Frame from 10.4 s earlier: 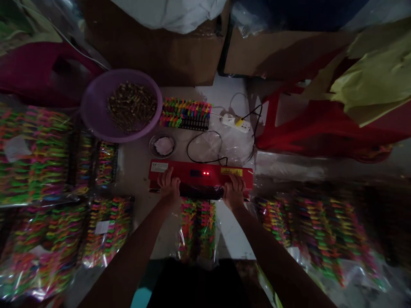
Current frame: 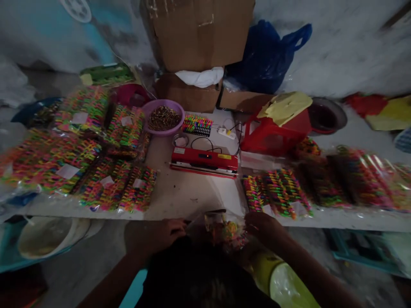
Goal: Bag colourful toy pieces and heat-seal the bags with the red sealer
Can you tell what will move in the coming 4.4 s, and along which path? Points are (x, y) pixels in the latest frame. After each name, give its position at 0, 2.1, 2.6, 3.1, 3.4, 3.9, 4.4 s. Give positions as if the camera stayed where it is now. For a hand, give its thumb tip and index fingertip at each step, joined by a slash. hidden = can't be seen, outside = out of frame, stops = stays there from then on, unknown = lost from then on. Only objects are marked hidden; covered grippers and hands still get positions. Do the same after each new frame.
clear bag of colourful toy pieces: (223, 231) (204, 186) stops
left hand: (184, 232)/(187, 234) (189, 161)/(187, 161) (188, 162)/(186, 164) (189, 160)/(187, 162) (192, 161)/(191, 159) (190, 160)/(191, 163) (191, 158)/(190, 159)

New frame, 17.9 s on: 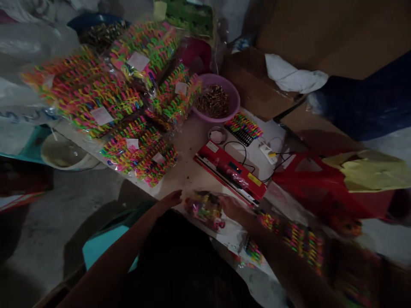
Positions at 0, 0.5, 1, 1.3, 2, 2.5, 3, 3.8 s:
clear bag of colourful toy pieces: (205, 210) (207, 209) (217, 213) (222, 217) stops
left hand: (184, 198)/(183, 189) (186, 174)/(184, 177) (206, 168)/(206, 166) (234, 218)/(240, 213) (233, 218)/(235, 221) (227, 221)/(228, 220) (225, 222)/(225, 221) (231, 222)/(232, 223)
right hand: (219, 200)/(214, 201) (229, 217)/(225, 217) (223, 231)/(221, 230) (225, 227)/(229, 219) (223, 219)/(224, 216) stops

